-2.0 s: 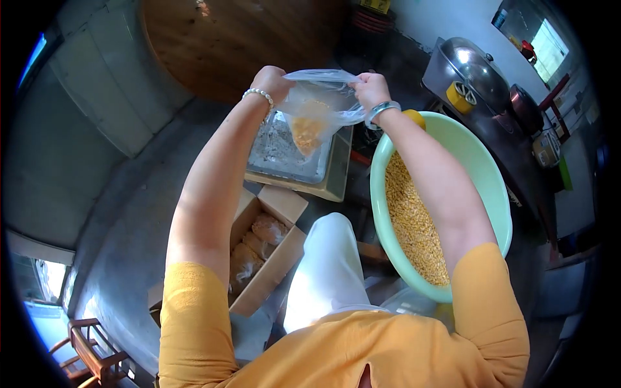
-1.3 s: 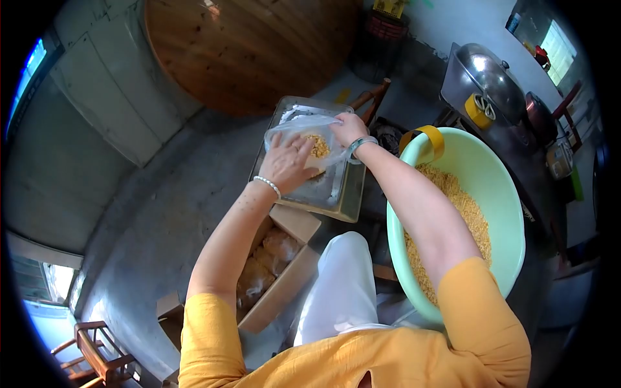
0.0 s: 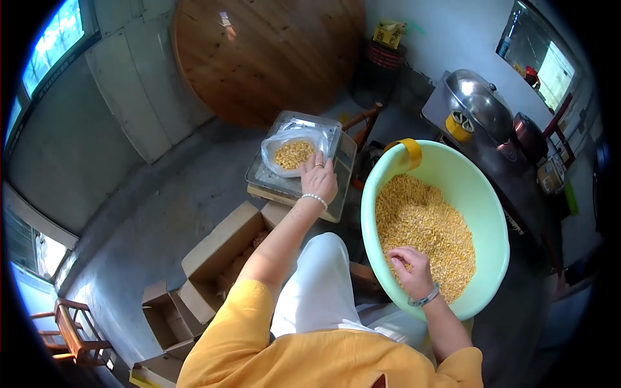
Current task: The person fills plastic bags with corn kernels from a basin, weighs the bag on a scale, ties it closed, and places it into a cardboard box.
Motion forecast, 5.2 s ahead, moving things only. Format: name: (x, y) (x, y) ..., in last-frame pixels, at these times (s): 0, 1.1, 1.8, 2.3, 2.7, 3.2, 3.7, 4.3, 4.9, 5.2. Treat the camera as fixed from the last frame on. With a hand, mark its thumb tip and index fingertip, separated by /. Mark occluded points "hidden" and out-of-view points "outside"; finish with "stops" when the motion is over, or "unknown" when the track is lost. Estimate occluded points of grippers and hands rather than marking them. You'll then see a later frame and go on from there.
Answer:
left hand: (333, 175)/(329, 160) (387, 257)/(390, 253) (391, 254)/(391, 252) (392, 253)/(392, 251) (414, 226)/(411, 232) (303, 152)/(305, 152) (287, 139)/(293, 143) (407, 252)/(404, 249) (399, 251)/(398, 249) (399, 251)/(398, 249)

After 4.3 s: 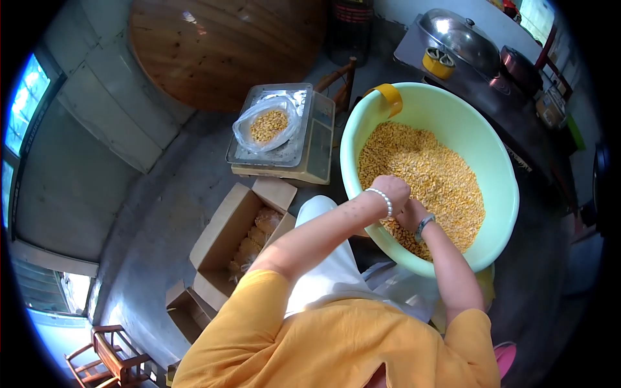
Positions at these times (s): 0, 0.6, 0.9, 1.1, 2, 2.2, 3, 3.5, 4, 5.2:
left hand: (399, 202)/(396, 200) (394, 203)/(393, 201) (394, 202)/(393, 201) (394, 204)/(394, 201) (391, 208)/(391, 206) (392, 205)/(392, 204) (388, 217)/(389, 212) (396, 203)/(394, 200) (401, 156)/(402, 168) (248, 113)/(260, 115)
right hand: (394, 210)/(393, 212) (396, 215)/(397, 214) (394, 216)/(398, 214) (394, 216)/(397, 214) (397, 216)/(398, 214) (396, 215)/(397, 214) (402, 217)/(400, 215) (408, 202)/(402, 196) (407, 197)/(404, 193) (401, 203)/(398, 205)

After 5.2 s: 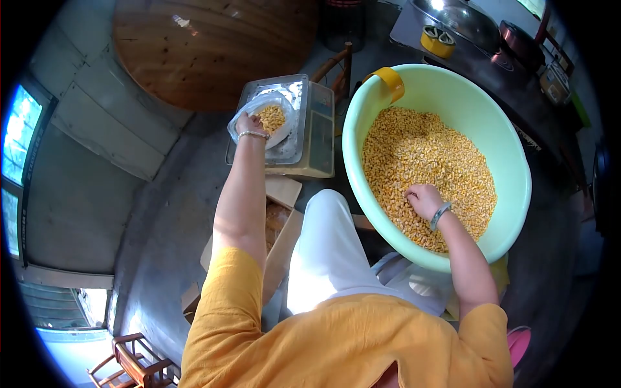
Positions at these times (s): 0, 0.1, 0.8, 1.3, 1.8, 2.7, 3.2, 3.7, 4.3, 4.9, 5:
clear plastic bag of corn kernels: (268, 118) (268, 118) (268, 118) (268, 118) (268, 118) (260, 124) (257, 117) (294, 75) (425, 177) (428, 180) (430, 179)
left hand: (242, 112)/(255, 112) (241, 112)/(254, 112) (398, 195)/(393, 194) (397, 194)/(395, 194) (330, 199)/(319, 184) (250, 135)/(230, 143) (228, 136)/(232, 137) (239, 59)/(244, 52) (395, 150)/(389, 150) (417, 150)/(415, 152) (429, 141)/(431, 146)
right hand: (410, 194)/(407, 196) (410, 195)/(407, 196) (408, 199)/(405, 199) (405, 201)/(405, 201) (409, 193)/(406, 191) (273, 111)/(278, 74) (276, 73)/(275, 73) (363, 29)/(354, 32) (468, 163)/(466, 158) (468, 154)/(457, 167) (465, 154)/(451, 171)

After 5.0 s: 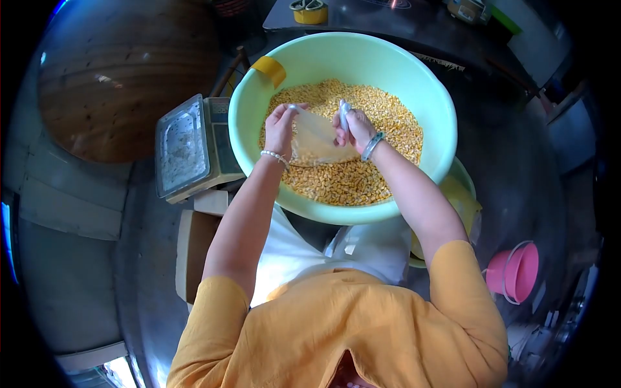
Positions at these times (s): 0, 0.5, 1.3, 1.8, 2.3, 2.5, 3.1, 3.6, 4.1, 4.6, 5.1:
clear plastic bag of corn kernels: (316, 139) (327, 147) (331, 141) (331, 142) (334, 147) (332, 149) (330, 143) (323, 147) (319, 148) (323, 144) (329, 146)
left hand: (295, 105)/(301, 109) (308, 117)/(313, 126) (315, 148)/(314, 144) (324, 115)/(330, 116) (333, 115)/(336, 119) (328, 115)/(331, 119) (311, 125)/(316, 130) (311, 124)/(314, 129) (329, 117)/(331, 106) (324, 119)/(314, 101) (329, 136)/(329, 135)
right hand: (344, 100)/(336, 123) (342, 97)/(330, 119) (353, 93)/(337, 114) (345, 98)/(335, 119) (336, 114)/(334, 120) (327, 122)/(325, 126) (328, 114)/(323, 117) (328, 127)/(325, 134) (318, 125)/(325, 140) (329, 112)/(327, 126) (332, 110)/(329, 124)

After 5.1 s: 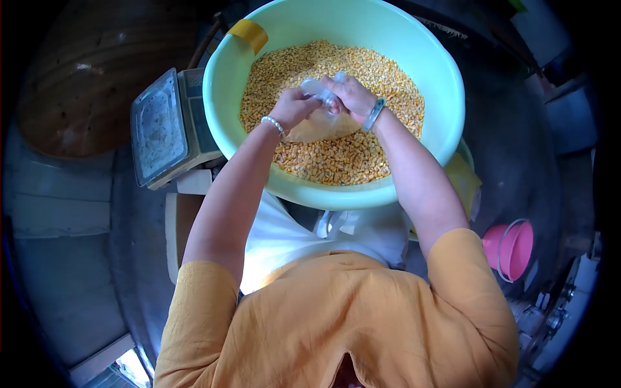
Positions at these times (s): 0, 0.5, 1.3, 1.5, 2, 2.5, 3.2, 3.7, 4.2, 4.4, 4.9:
left hand: (321, 106)/(319, 105) (329, 108)/(324, 105) (308, 90)/(312, 87) (309, 95)/(317, 87) (302, 91)/(301, 89) (291, 100)/(291, 99) (302, 87)/(307, 81) (316, 111)/(313, 101) (316, 101)/(317, 95) (316, 103)/(317, 97) (328, 119)/(322, 119)
right hand: (323, 77)/(320, 93) (322, 78)/(320, 91) (318, 96)/(314, 97) (313, 98)/(312, 94) (315, 91)/(313, 86) (324, 111)/(322, 107) (320, 87)/(314, 90) (314, 94)/(319, 101) (313, 93)/(315, 96) (314, 92)/(316, 95) (320, 87)/(320, 90)

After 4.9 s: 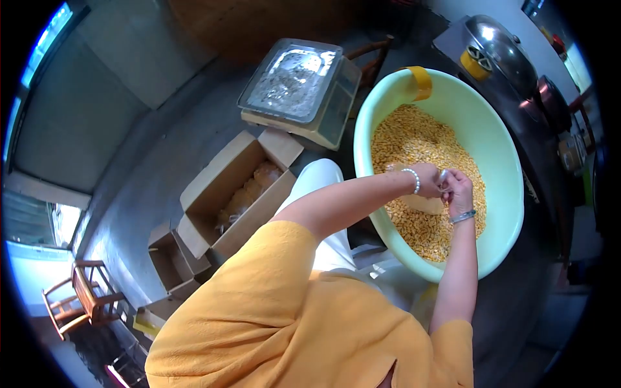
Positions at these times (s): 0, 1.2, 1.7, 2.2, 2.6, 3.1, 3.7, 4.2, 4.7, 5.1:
clear plastic bag of corn kernels: (423, 197) (216, 198) (219, 224) (220, 218) (219, 222) (223, 216) (224, 214) (224, 212) stops
left hand: (436, 196)/(431, 191) (211, 175)/(214, 173) (217, 211)/(217, 209) (225, 210)/(226, 210) (232, 225)/(235, 224) (238, 217)/(235, 210) (231, 229)/(230, 233) (234, 227)/(236, 229) (235, 217)/(241, 212) (232, 223)/(232, 225)
right hand: (448, 171)/(445, 172) (455, 178)/(450, 178) (448, 189)/(445, 191) (443, 203)/(440, 206) (441, 206)/(438, 208) stops

